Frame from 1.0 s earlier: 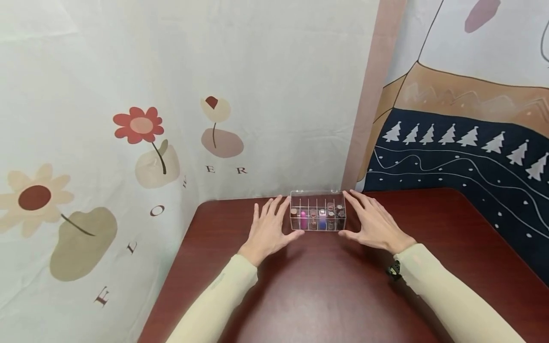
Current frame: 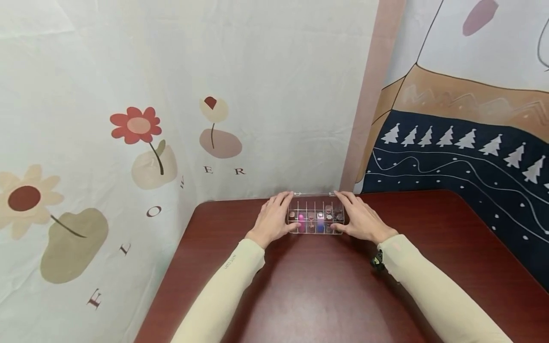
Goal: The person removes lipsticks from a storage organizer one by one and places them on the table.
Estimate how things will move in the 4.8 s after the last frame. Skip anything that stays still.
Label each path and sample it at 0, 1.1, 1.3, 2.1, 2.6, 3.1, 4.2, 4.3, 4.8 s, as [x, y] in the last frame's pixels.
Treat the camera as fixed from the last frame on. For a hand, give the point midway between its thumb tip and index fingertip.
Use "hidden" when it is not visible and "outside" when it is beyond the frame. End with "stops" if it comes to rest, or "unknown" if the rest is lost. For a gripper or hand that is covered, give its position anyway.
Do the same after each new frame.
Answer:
clear plastic compartment organizer: [316, 214] [318, 238] [320, 242] stops
brown lipstick with square gold top: [293, 219] [293, 246] [293, 250] [294, 254] [295, 254] [295, 254] [294, 253] [293, 251] [292, 244]
bright pink lipstick: [302, 222] [303, 248] [304, 253] stops
rose-gold lipstick with clear cap: [311, 223] [313, 247] [315, 252] [316, 256] stops
blue and pink ombre lipstick: [320, 223] [323, 247] [325, 252] [328, 256] stops
left hand: [290, 209] [287, 235] [288, 239] [290, 243] [291, 248] [290, 251] [289, 249] [288, 248] [282, 237]
right hand: [326, 209] [330, 232] [331, 235] [330, 240] stops

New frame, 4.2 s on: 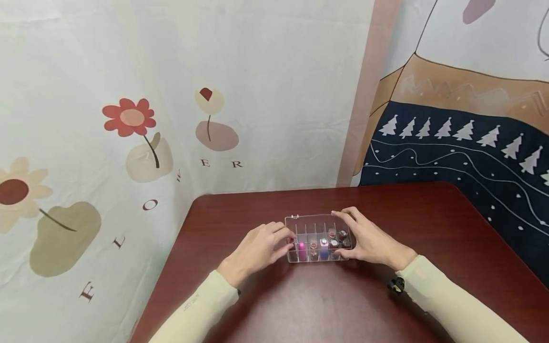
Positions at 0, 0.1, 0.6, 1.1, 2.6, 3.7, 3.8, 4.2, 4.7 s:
brown lipstick with square gold top: [292, 246] [291, 244] [289, 237] [281, 230] [272, 231] hidden hidden [270, 227] [270, 227]
left hand: [286, 243] [285, 241] [280, 231] [272, 222] [264, 225] [291, 240] [293, 242] [299, 247] [298, 248]

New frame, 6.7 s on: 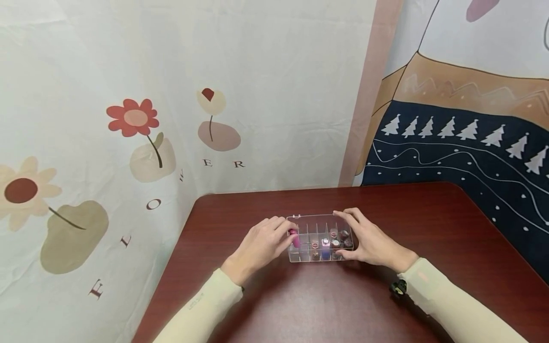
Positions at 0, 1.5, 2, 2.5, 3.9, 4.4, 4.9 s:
bright pink lipstick: [295, 238] [265, 230] [260, 229] stops
left hand: [288, 235] [256, 224] [252, 224] [254, 225] [256, 220] [276, 224] [297, 235]

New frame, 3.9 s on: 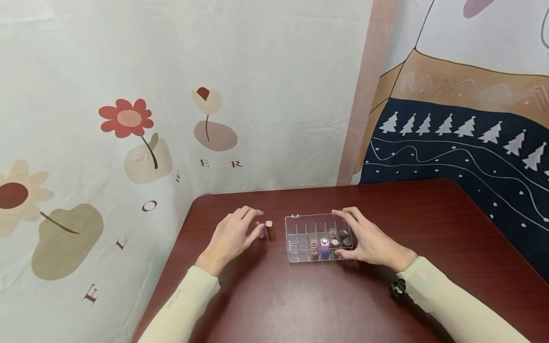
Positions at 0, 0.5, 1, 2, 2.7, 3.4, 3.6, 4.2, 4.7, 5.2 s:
rose-gold lipstick with clear cap: [314, 250] [314, 250] [314, 250] [315, 247] [314, 247] [315, 244] [313, 242] [311, 239] [302, 235] [294, 234]
left hand: [254, 221] [274, 225] [295, 235] [310, 243] [309, 245] [309, 240] [308, 238] [305, 234] [296, 232] [285, 228]

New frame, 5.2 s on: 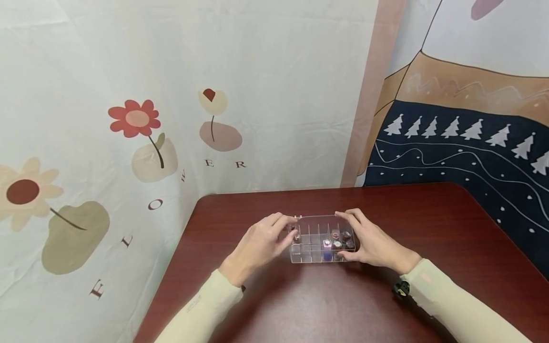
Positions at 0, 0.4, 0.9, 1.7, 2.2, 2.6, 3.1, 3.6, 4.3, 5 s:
rose-gold lipstick with clear cap: [297, 234] [287, 234] [273, 234] [253, 232] [252, 232] stops
left hand: [288, 229] [277, 229] [262, 228] [244, 227] [242, 226] [241, 226] [241, 225] [242, 226] [249, 221] [286, 230]

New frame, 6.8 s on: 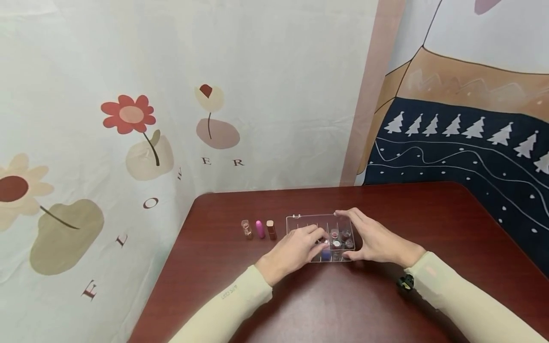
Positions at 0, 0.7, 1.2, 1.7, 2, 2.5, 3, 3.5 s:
blue and pink ombre lipstick: [326, 250] [324, 246] [320, 239] [308, 235] [297, 233] [282, 231] [270, 233] [258, 235]
left hand: [321, 244] [319, 240] [314, 235] [300, 231] [289, 228] [273, 227] [259, 228] [248, 230]

